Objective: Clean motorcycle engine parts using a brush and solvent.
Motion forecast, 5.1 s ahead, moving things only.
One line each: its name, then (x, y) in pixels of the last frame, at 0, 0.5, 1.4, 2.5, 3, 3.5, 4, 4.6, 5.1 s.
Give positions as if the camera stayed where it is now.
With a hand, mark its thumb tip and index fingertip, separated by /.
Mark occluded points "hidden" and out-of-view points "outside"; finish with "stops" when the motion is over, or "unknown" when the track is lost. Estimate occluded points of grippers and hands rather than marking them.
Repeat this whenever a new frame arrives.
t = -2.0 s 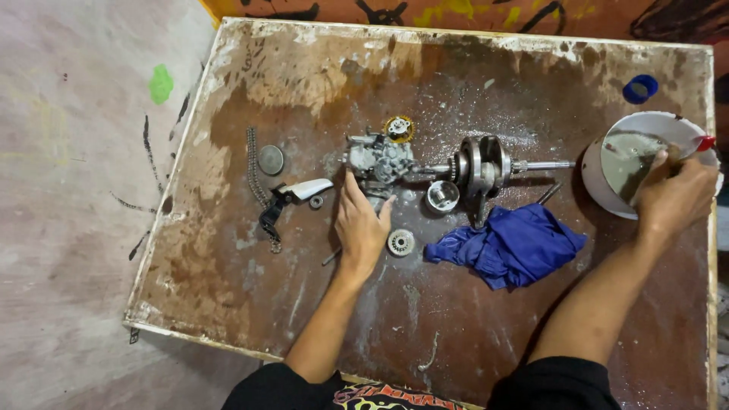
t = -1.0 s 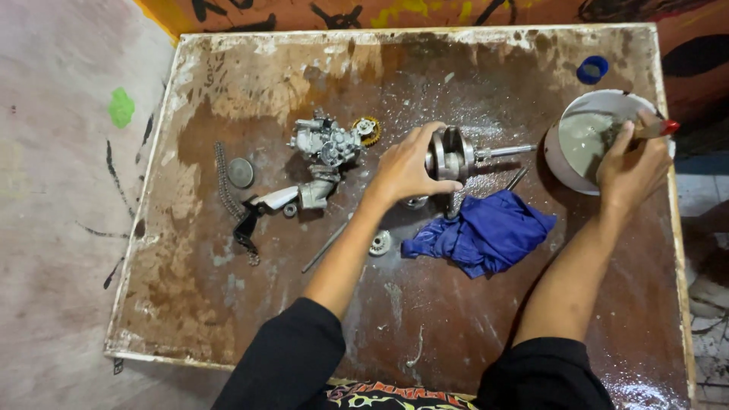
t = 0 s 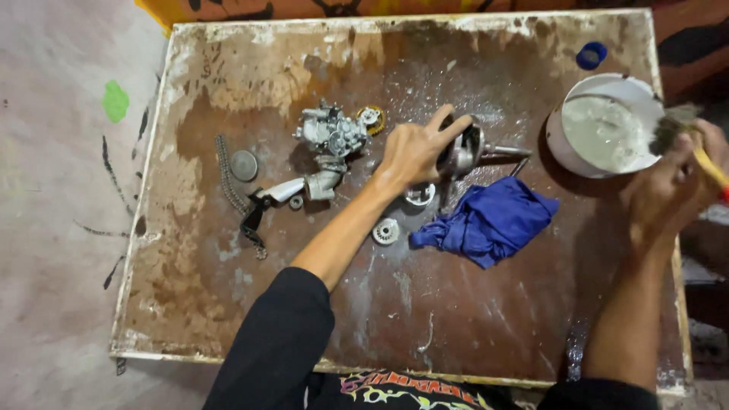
steel crankshaft with connecting rod: (461, 149) (442, 139) (441, 139) (441, 150) stops
yellow paintbrush with red tip: (695, 148) (651, 165) (676, 151) (576, 180) (526, 129) (502, 116) (520, 134) (503, 136) (484, 104)
left hand: (439, 172)/(465, 116) (426, 164)/(439, 109) (446, 203)/(433, 153) (457, 163)/(445, 123) (453, 174)/(443, 128) (455, 176)/(440, 130) (454, 172)/(439, 127) (453, 183)/(443, 124) (450, 194)/(428, 120)
right hand: (678, 147)/(679, 133) (646, 156)/(653, 145) (671, 152)/(682, 136) (559, 164)/(559, 147) (493, 119)/(496, 117) (491, 121)/(494, 128) (494, 129)/(493, 132) (483, 130)/(485, 129) (465, 100)/(465, 112)

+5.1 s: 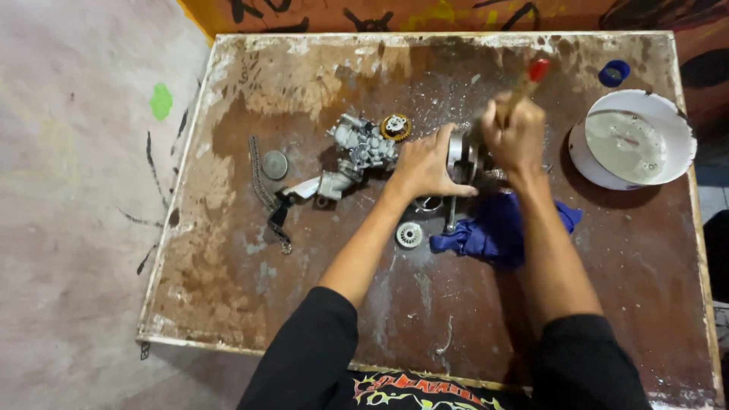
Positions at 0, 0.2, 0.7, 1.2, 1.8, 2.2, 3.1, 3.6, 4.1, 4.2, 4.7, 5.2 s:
steel crankshaft with connecting rod: (462, 154) (459, 166) (460, 161) (463, 151) (465, 149) (466, 150) (460, 154) (461, 149) (464, 148) (465, 148) (470, 151) (469, 172)
yellow paintbrush with red tip: (509, 107) (459, 128) (466, 139) (502, 98) (533, 94) (560, 139) (537, 136) (532, 173) (514, 158) (545, 143) (556, 128) (523, 145)
left hand: (473, 194)/(453, 123) (463, 184)/(451, 131) (461, 192)/(448, 122) (473, 194)/(450, 119) (476, 187)/(457, 116) (477, 181)/(453, 119) (471, 147)/(455, 124) (467, 140)/(454, 120) (465, 140)/(453, 117) (464, 141)/(453, 117) (470, 158)/(465, 123) (466, 199)/(465, 149)
right hand: (491, 102)/(491, 115) (445, 124)/(451, 126) (455, 129)/(471, 134) (478, 103)/(482, 114) (508, 91)/(502, 100) (539, 128)/(536, 132) (515, 134)/(511, 145) (511, 155)/(511, 154) (510, 142)/(510, 146) (534, 132)/(529, 139) (531, 120)/(529, 132) (519, 150)/(523, 158)

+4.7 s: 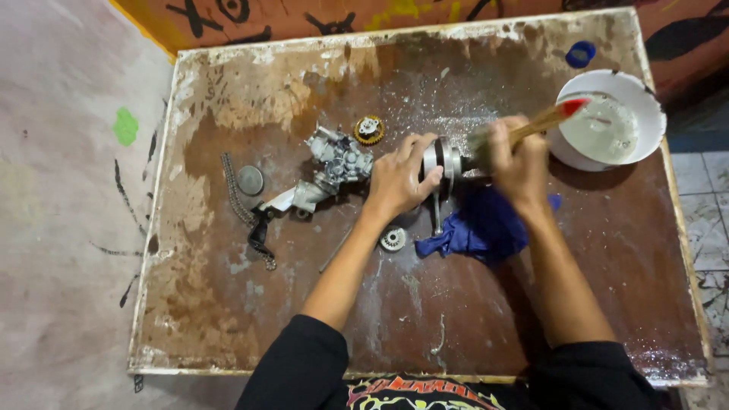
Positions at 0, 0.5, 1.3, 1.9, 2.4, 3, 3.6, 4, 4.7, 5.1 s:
steel crankshaft with connecting rod: (440, 163) (442, 184) (432, 173) (434, 171) (439, 166) (441, 196) (440, 195) (441, 194) (436, 144) (439, 124)
yellow paintbrush with red tip: (522, 133) (493, 150) (503, 149) (500, 156) (517, 159) (494, 174) (483, 152) (495, 206) (539, 154) (520, 169)
grey carburetor with intake pipe: (341, 157) (341, 157) (341, 157) (315, 146) stops
left hand: (440, 170)/(431, 135) (442, 210)/(434, 161) (448, 205)/(423, 150) (401, 164)/(384, 144) (459, 159)/(416, 133) (457, 231)/(431, 166) (456, 232)/(428, 166) (449, 231)/(423, 160) (448, 144)/(439, 117) (431, 100)/(444, 95)
right hand: (496, 127)/(496, 138) (489, 156)/(494, 163) (489, 148)/(492, 161) (486, 152)/(490, 156) (496, 151)/(496, 155) (479, 164)/(475, 166) (463, 155)/(468, 162) (466, 206)/(465, 199) (522, 162)/(541, 161) (507, 174)/(535, 158)

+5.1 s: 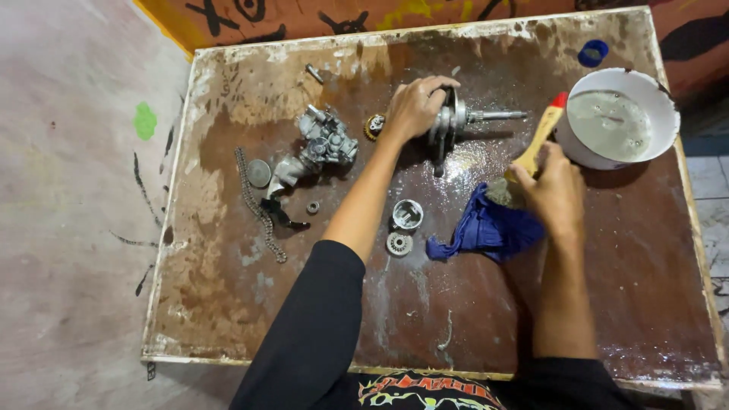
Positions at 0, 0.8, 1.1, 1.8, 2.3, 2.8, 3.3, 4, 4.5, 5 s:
steel crankshaft with connecting rod: (448, 116) (444, 111) (444, 127) (447, 130) (453, 138) (452, 135) (452, 132) (448, 130) stops
yellow paintbrush with red tip: (527, 161) (465, 178) stops
blue cloth rag: (498, 225) (498, 225) (498, 225) (498, 225) (496, 224) (499, 217) (564, 205) (516, 216) stops
small grey scouring piece: hidden hidden hidden hidden hidden hidden hidden (632, 134) (638, 92) (652, 90)
left hand: (441, 93)/(454, 88) (442, 106)/(425, 84) (446, 135)/(419, 116) (451, 155)/(426, 125) (456, 167)/(431, 121) (459, 165)/(431, 119) (458, 163)/(430, 118) (456, 160)/(428, 113) stops
right hand: (515, 166)/(543, 151) (460, 141)/(497, 98) (455, 169)/(482, 116) (489, 235)/(515, 194) (407, 265)/(409, 240) (510, 239)/(512, 231) (645, 223)/(645, 215) (603, 129)/(615, 117) (635, 93)/(643, 87) (643, 95)/(653, 81)

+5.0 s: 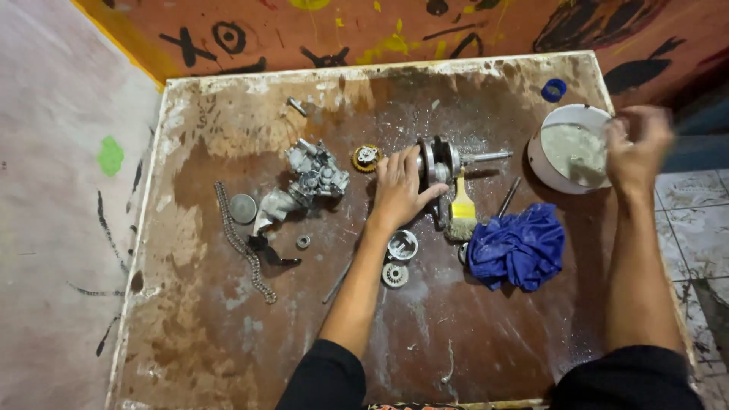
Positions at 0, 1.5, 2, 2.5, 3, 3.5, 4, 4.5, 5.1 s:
small grey scouring piece: (616, 123) (594, 130) (578, 129) (586, 139) (457, 186) (443, 184) (441, 190) (441, 192) hidden
left hand: (447, 185)/(417, 142) (446, 187)/(417, 143) (445, 188)/(415, 143) (447, 190)/(416, 136) (447, 202)/(430, 142) (444, 204)/(427, 139) (438, 205)/(423, 139) (433, 209)/(422, 140) (429, 200)/(425, 140)
right hand: (609, 127)/(616, 115) (591, 128)/(587, 133) (583, 127)/(577, 133) (592, 145)/(585, 147) (460, 194)/(461, 182) (451, 195)/(454, 181) (446, 209)/(447, 193) (447, 210)/(446, 193) (445, 191)/(444, 176)

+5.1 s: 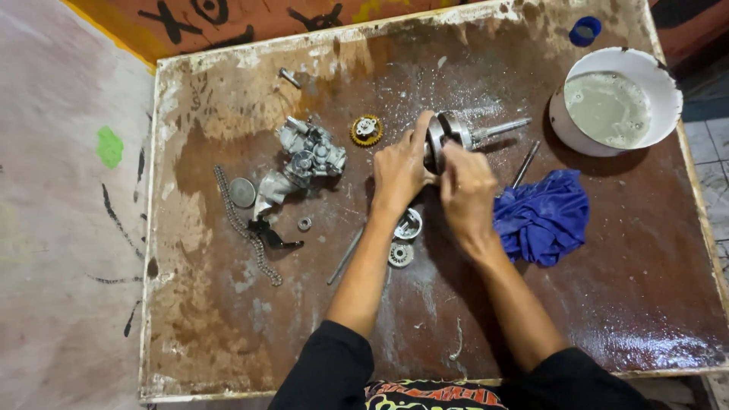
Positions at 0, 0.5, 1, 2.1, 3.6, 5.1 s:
left hand: (437, 175)/(426, 110) (419, 152)/(424, 111) (428, 168)/(422, 112) (443, 179)/(424, 109) (460, 139)/(442, 109) (459, 126)/(424, 107)

